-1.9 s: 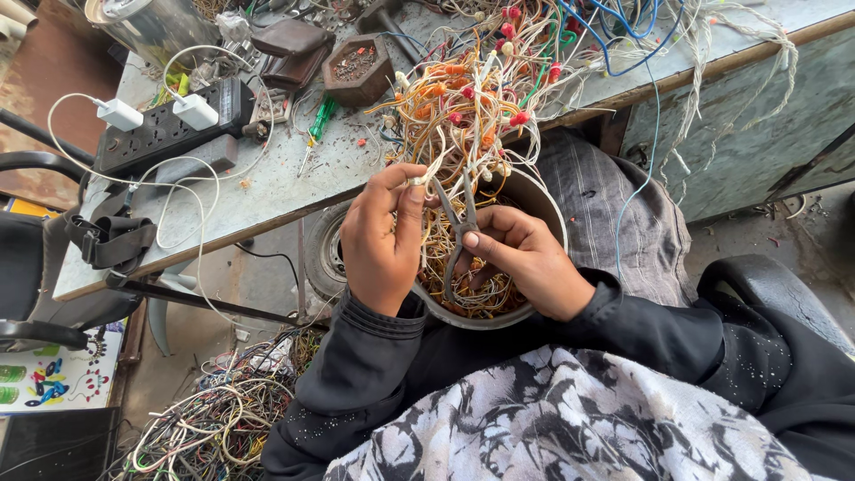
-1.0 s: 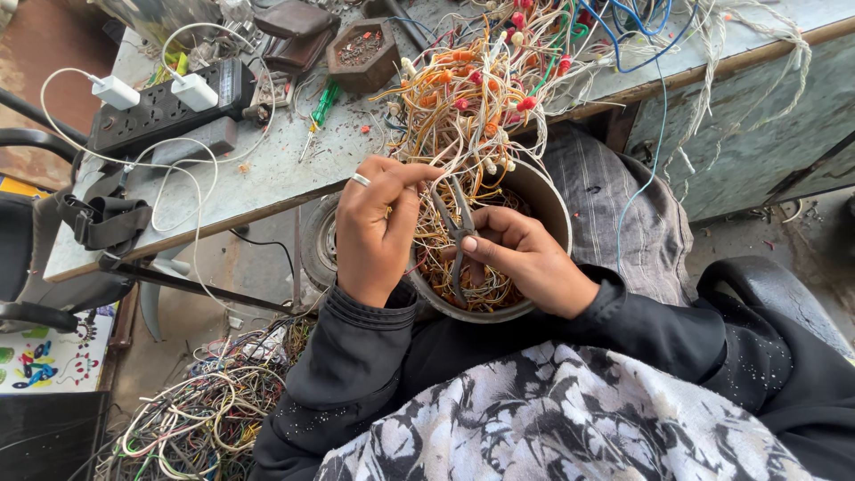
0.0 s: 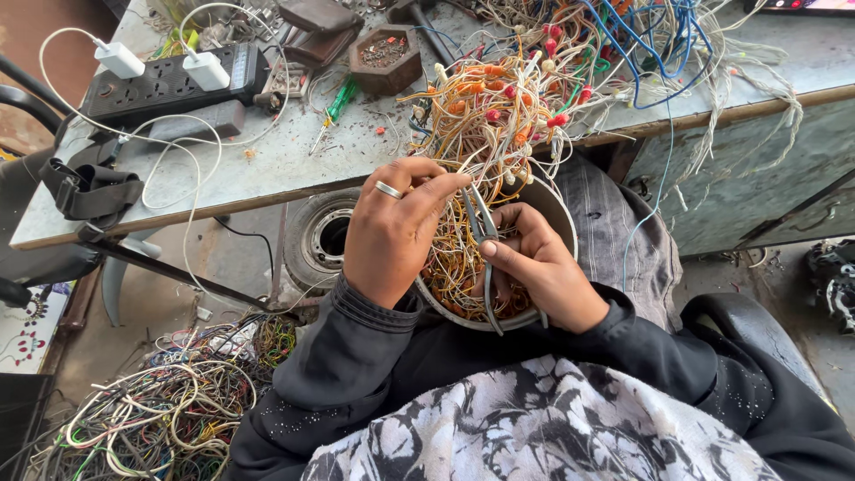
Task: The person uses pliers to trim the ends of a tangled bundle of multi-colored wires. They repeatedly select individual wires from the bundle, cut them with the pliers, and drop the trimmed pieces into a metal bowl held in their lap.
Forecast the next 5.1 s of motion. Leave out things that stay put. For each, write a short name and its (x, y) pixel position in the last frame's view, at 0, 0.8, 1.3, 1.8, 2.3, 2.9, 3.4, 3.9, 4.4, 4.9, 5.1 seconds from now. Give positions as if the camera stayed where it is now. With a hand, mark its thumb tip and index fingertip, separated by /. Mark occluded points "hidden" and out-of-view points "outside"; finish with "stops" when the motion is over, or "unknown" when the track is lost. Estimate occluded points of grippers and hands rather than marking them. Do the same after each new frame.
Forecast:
metal needle-nose pliers: (485, 234) (471, 231) (456, 225) (465, 213) (473, 207) (473, 203) (476, 206) (472, 206) (478, 208) (488, 214) (488, 213)
small white wire end cap: (464, 179) (433, 182) (418, 176) (431, 179) (455, 206) (452, 206) (455, 202) (454, 198) (458, 206) (468, 218) (468, 218)
left hand: (442, 204)/(462, 174) (437, 186)/(434, 173) (420, 182)/(419, 165) (438, 184)/(428, 169) (460, 208)/(455, 193) (460, 211)/(455, 194) (464, 211)/(457, 192) (457, 206)/(453, 193) (460, 214)/(458, 197) (467, 223)/(467, 204) (470, 225)/(467, 205)
right hand: (489, 244)/(489, 228) (480, 273)/(476, 219) (497, 276)/(468, 211) (494, 259)/(477, 205) (500, 250)/(486, 204) (501, 255)/(494, 205) (499, 240)/(492, 205) (489, 238)/(477, 230) (501, 226)/(482, 229) (486, 251)/(489, 254) (487, 252)/(487, 251)

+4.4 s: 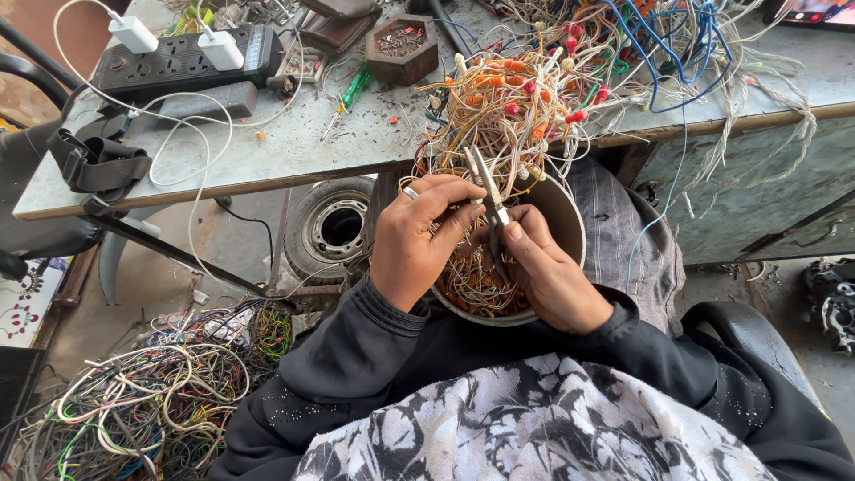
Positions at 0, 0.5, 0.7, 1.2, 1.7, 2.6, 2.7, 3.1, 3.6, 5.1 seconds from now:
metal needle-nose pliers: (493, 204) (502, 211) (503, 211) (506, 212) (518, 213) (506, 222) (508, 221) (511, 220) (505, 225) (481, 245)
tangled bundle of multi-colored wires: (508, 110) (508, 110) (508, 110) (508, 110) (508, 110) (508, 110) (508, 110) (508, 110) (544, 105) (521, 134)
small white wire end cap: (477, 200) (487, 213) (487, 213) (493, 217) (492, 223) hidden hidden hidden hidden hidden
left hand: (479, 209)/(478, 191) (486, 218)/(487, 198) (488, 220)/(487, 199) (490, 221)/(492, 197) (495, 229)/(491, 207) (468, 245)/(480, 221) (464, 221)/(470, 199) (465, 110)/(466, 93) (508, 88)/(517, 62) (458, 216)/(449, 203)
right hand: (515, 224)/(495, 226) (499, 247)/(500, 251) (499, 249)/(498, 248) (506, 230)/(482, 246) (503, 245)/(501, 262) (513, 242)/(493, 244) (516, 240)/(495, 241) (518, 236)/(502, 243) (513, 242)/(501, 255) (480, 263)/(490, 276)

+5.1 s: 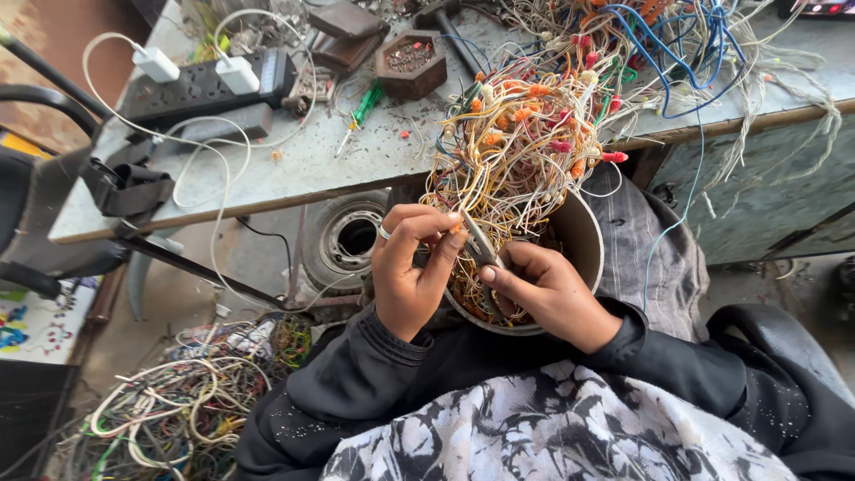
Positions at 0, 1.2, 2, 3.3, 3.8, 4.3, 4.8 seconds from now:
metal needle-nose pliers: (486, 255) (484, 235) (489, 243) (542, 206) (517, 216) (517, 205) (512, 212)
tangled bundle of multi-colored wires: (521, 147) (488, 151) (488, 151) (522, 131) (528, 130) stops
small orange wire end cap: (457, 228) (456, 244) (457, 255) hidden hidden hidden hidden
left hand: (462, 229)/(452, 218) (456, 252)/(453, 238) (458, 263)/(454, 249) (481, 136)/(472, 118) (483, 133)/(479, 116) (484, 133)/(491, 108) (488, 161)/(481, 141)
right hand: (486, 273)/(497, 286) (495, 268)/(489, 256) (484, 284)/(481, 269) (533, 233)/(547, 215) (520, 253)/(526, 223) (523, 251)/(525, 220) (516, 254)/(518, 225)

